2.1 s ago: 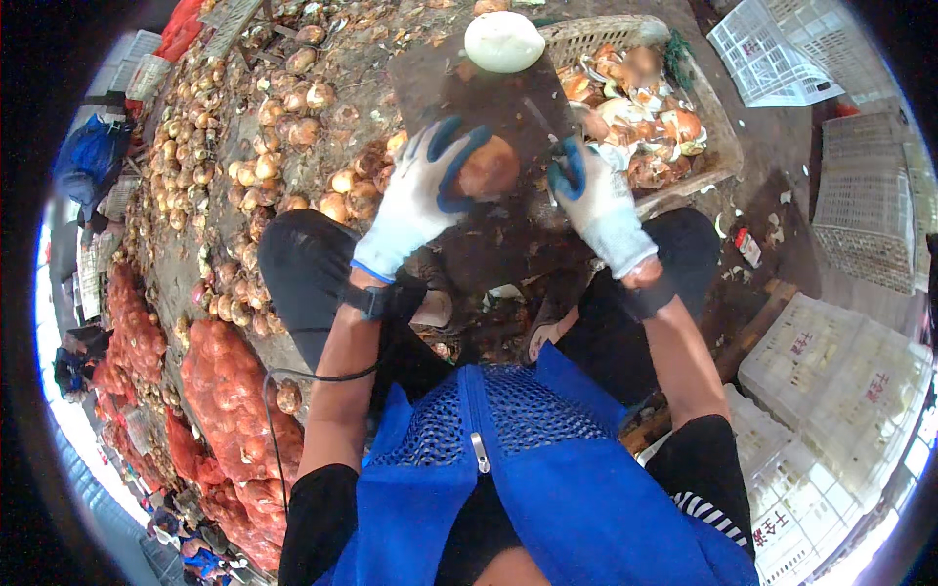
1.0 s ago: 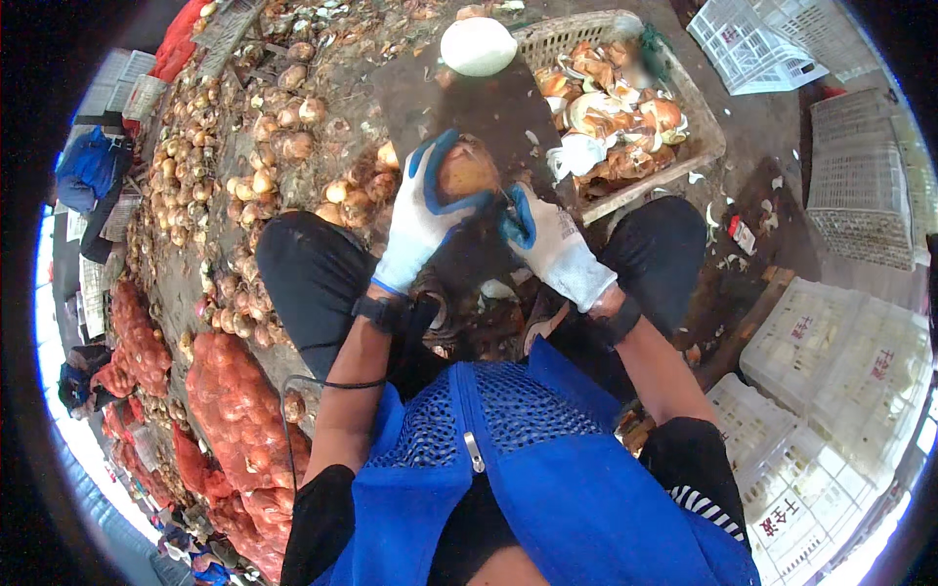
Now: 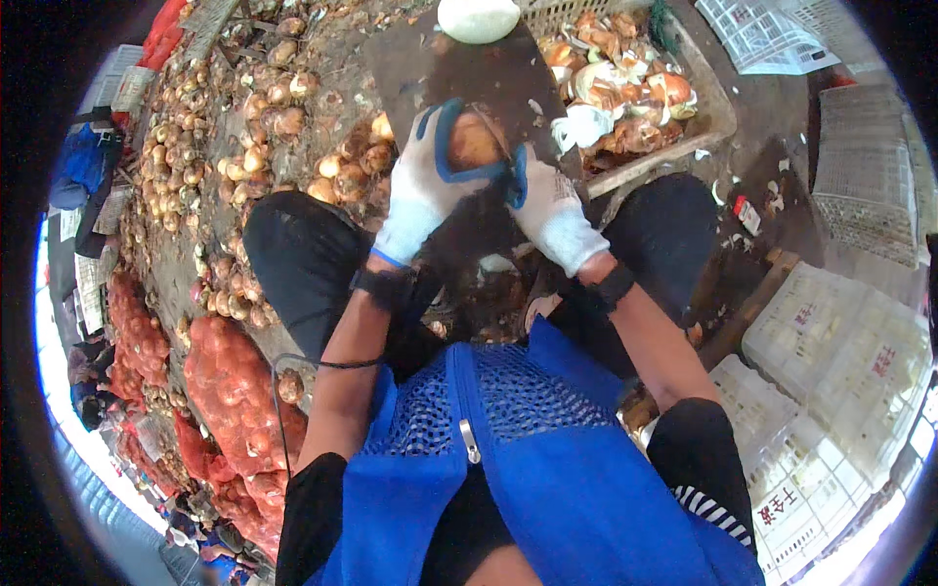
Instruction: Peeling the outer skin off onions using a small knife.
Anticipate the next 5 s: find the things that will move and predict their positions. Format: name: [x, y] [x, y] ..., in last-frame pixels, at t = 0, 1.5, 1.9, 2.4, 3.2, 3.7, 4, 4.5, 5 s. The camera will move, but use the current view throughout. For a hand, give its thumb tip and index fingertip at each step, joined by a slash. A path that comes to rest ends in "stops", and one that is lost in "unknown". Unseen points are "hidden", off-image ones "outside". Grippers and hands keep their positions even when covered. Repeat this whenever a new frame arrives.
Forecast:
large onion: [475, 142] [467, 150] [445, 152] [437, 159] [434, 140] [428, 141] [425, 138] [411, 140] [413, 137]
small curved knife: [507, 152] [504, 158] [535, 160] [500, 162] [483, 193] [483, 226] [501, 180] [460, 166] [450, 151]
left hand: [488, 172]/[459, 105] [484, 173]/[445, 115] [461, 166]/[417, 122] [446, 162]/[417, 124] [441, 139]/[409, 119] [426, 131]/[393, 127] [416, 131]/[397, 135] [408, 129]/[382, 126] [407, 123]/[396, 116]
right hand: [506, 192]/[521, 154] [510, 191]/[521, 169] [535, 207]/[542, 188] [494, 206]/[496, 191] [465, 246]/[473, 222] [475, 272]/[482, 254] [484, 224]/[498, 208] [446, 214]/[464, 182] [438, 196]/[454, 168]

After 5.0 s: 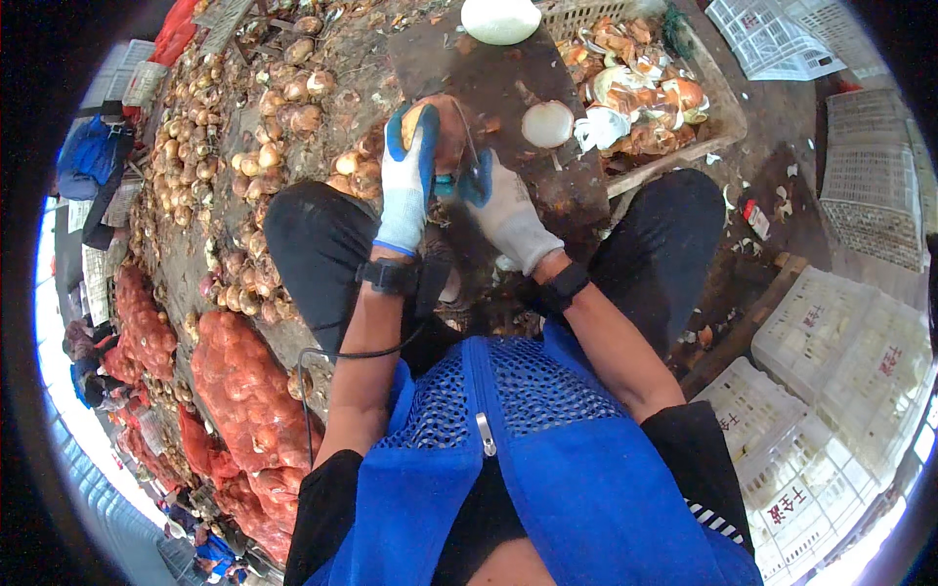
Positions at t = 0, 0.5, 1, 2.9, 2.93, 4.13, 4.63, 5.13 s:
small curved knife: [472, 145] [467, 138] [472, 143] [473, 83] [473, 82] [544, 84] [497, 92] [501, 87]
left hand: [430, 116]/[419, 110] [423, 111]/[416, 112] [424, 111]/[418, 107] [419, 113]/[419, 107] [420, 112]/[420, 106] [456, 133]/[433, 116] [462, 153]/[438, 119] [461, 152]/[441, 118]
right hand: [460, 190]/[475, 163] [455, 175]/[471, 153] [459, 173]/[477, 152] [464, 123]/[482, 91] [464, 120]/[480, 94] [541, 102]/[558, 89] [482, 132]/[505, 107] [497, 116]/[501, 114]

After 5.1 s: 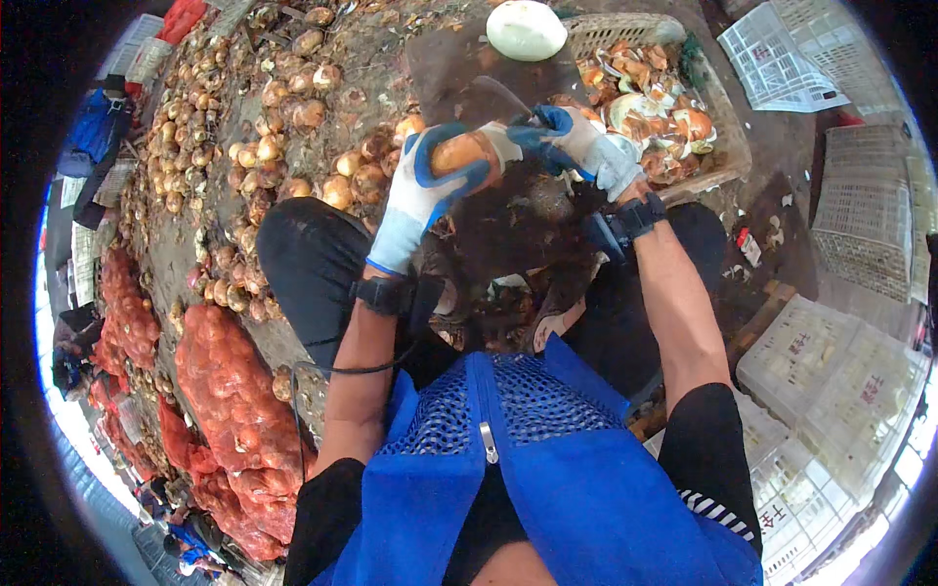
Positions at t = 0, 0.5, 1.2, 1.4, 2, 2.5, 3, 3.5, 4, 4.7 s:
large onion: [463, 157] [460, 157] [467, 154] [456, 155] [478, 155] [464, 160] [466, 162] [450, 158] stops
small curved knife: [519, 104] [502, 106] [500, 111] [500, 112] [530, 123] [534, 113] [503, 111] [483, 133] [481, 145] [486, 126]
large piece of onion peel: hidden hidden hidden hidden [519, 150] [511, 147] [516, 156] [503, 181] [481, 198] [506, 203]
left hand: [475, 168]/[457, 131] [473, 164]/[455, 130] [476, 164]/[460, 128] [468, 165]/[446, 128] [510, 169]/[454, 121] [468, 163]/[440, 127] [462, 173]/[440, 120] [438, 161]/[420, 125] [453, 141]/[407, 122] [459, 160]/[427, 114]
right hand: [513, 133]/[516, 131] [496, 139]/[498, 145] [497, 145]/[500, 142] [498, 148]/[501, 144] [529, 160]/[541, 148] [532, 154]/[541, 140] [513, 148]/[527, 103] [494, 164]/[508, 134] [477, 175]/[493, 160] [485, 154]/[503, 144]

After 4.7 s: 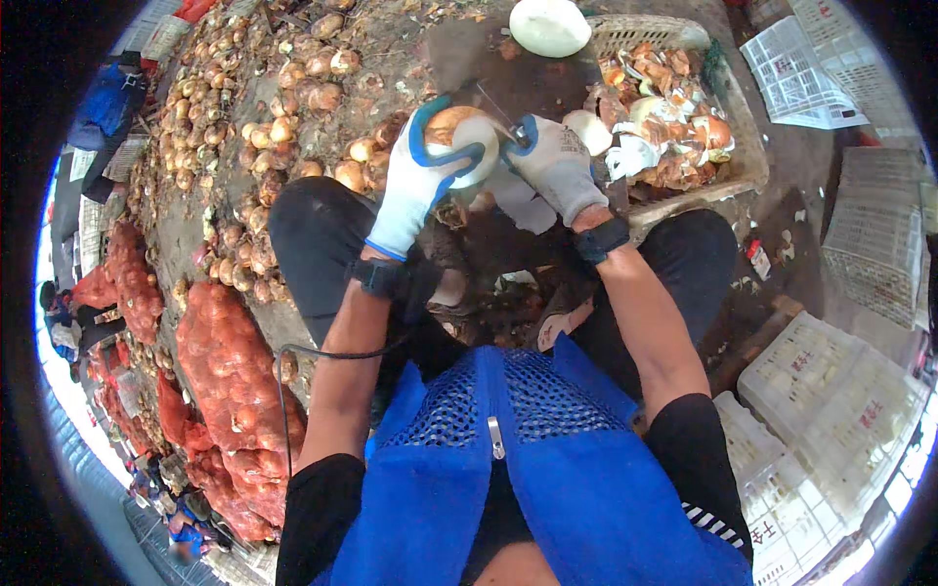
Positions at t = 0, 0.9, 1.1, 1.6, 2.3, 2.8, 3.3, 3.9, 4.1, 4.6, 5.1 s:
large onion: [460, 145] [484, 146] [501, 152] [500, 160] [514, 78] [499, 66] stops
small curved knife: [506, 119] [542, 108] [556, 92] [682, 77] [636, 96] [646, 98] [547, 125] [575, 126] [579, 127] [564, 125] [543, 112]
large onion: hidden hidden hidden hidden hidden hidden hidden [303, 178] [303, 178] [329, 165] [330, 62]
round onion end slice: [586, 133] [586, 133] [586, 133] [586, 133] [617, 102] hidden hidden hidden hidden hidden hidden
large piece of onion peel: [520, 198] [520, 153] [529, 117] [645, 110] [695, 94] [695, 94] hidden hidden hidden hidden hidden
left hand: [476, 151]/[446, 103] [494, 151]/[445, 91] [514, 160]/[468, 89] [505, 161]/[479, 102] [512, 54]/[511, 46] [460, 19]/[457, 1] [300, 142]/[302, 138] [360, 176]/[353, 166] [365, 185]/[357, 163] [335, 156]/[321, 147] [351, 82]/[327, 25]
right hand: [503, 147]/[521, 138] [530, 139]/[548, 136] [544, 127]/[565, 117] [662, 85]/[695, 79] [606, 121]/[608, 104] [618, 118]/[624, 108] [546, 161]/[545, 137] [566, 168]/[566, 145] [570, 174]/[574, 145] [558, 160]/[564, 143] [542, 180]/[546, 125]

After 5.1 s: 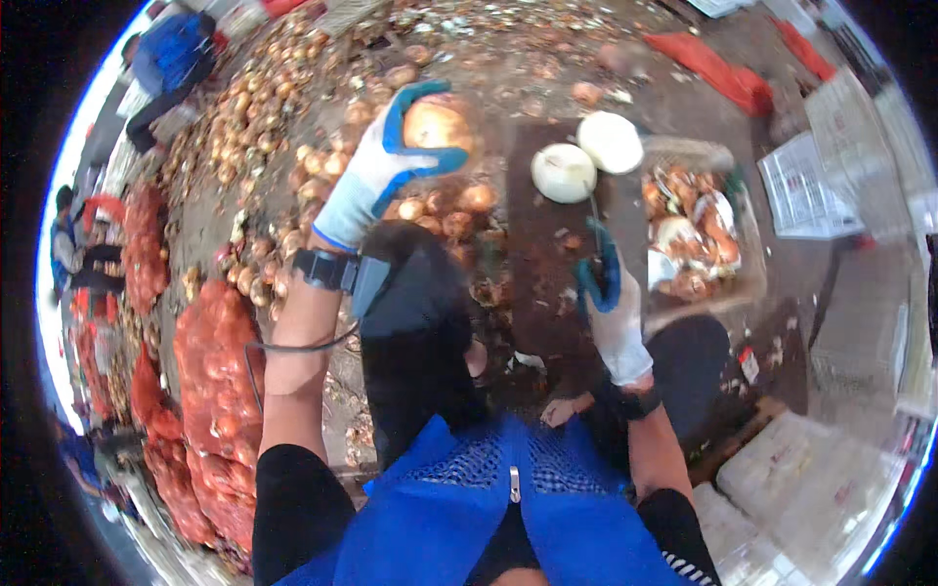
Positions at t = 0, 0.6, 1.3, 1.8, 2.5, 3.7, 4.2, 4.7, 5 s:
small curved knife: [596, 223] [598, 286] [581, 275] [584, 277] [580, 273] [569, 287] [605, 294] [596, 300] [605, 293]
large onion: [438, 129] [558, 250] [554, 244] [553, 246] [557, 248] [554, 251] [542, 247] [567, 268] [576, 271]
left hand: [459, 158]/[446, 95] [557, 276]/[559, 218] [566, 265]/[554, 214] [559, 267]/[548, 217] [567, 277]/[548, 220] [559, 283]/[547, 218] [546, 268]/[537, 216] [570, 288]/[563, 237] [576, 293]/[578, 239]
right hand: [584, 280]/[597, 235] [588, 319]/[595, 306] [566, 309]/[577, 286] [571, 310]/[578, 291] [562, 304]/[571, 280] [558, 317]/[576, 298] [588, 326]/[600, 313] [594, 332]/[603, 322] [592, 329]/[604, 307]

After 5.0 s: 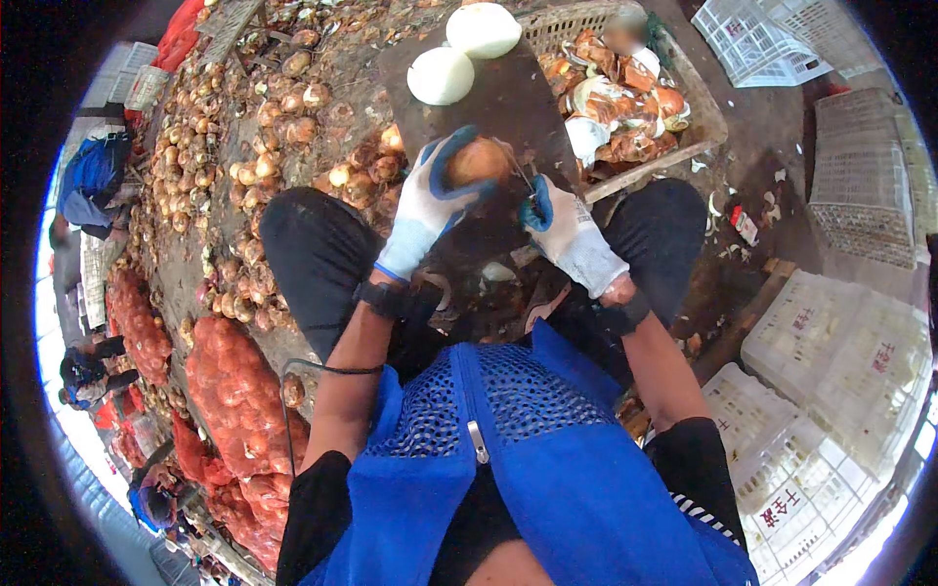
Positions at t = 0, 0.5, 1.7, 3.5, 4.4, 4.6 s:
small curved knife: [525, 177] [520, 176] [517, 180] [498, 188] [513, 176] [511, 177]
large onion: [476, 164] [482, 164] [455, 170] [440, 163] stops
left hand: [485, 186]/[468, 132] [491, 191]/[471, 132] [473, 186]/[434, 138] [458, 165]/[422, 150] stops
right hand: [523, 219]/[531, 193] [510, 216]/[517, 188] [519, 226]/[523, 207] [487, 238]/[497, 218] [502, 209]/[499, 217] [494, 219]/[501, 215]

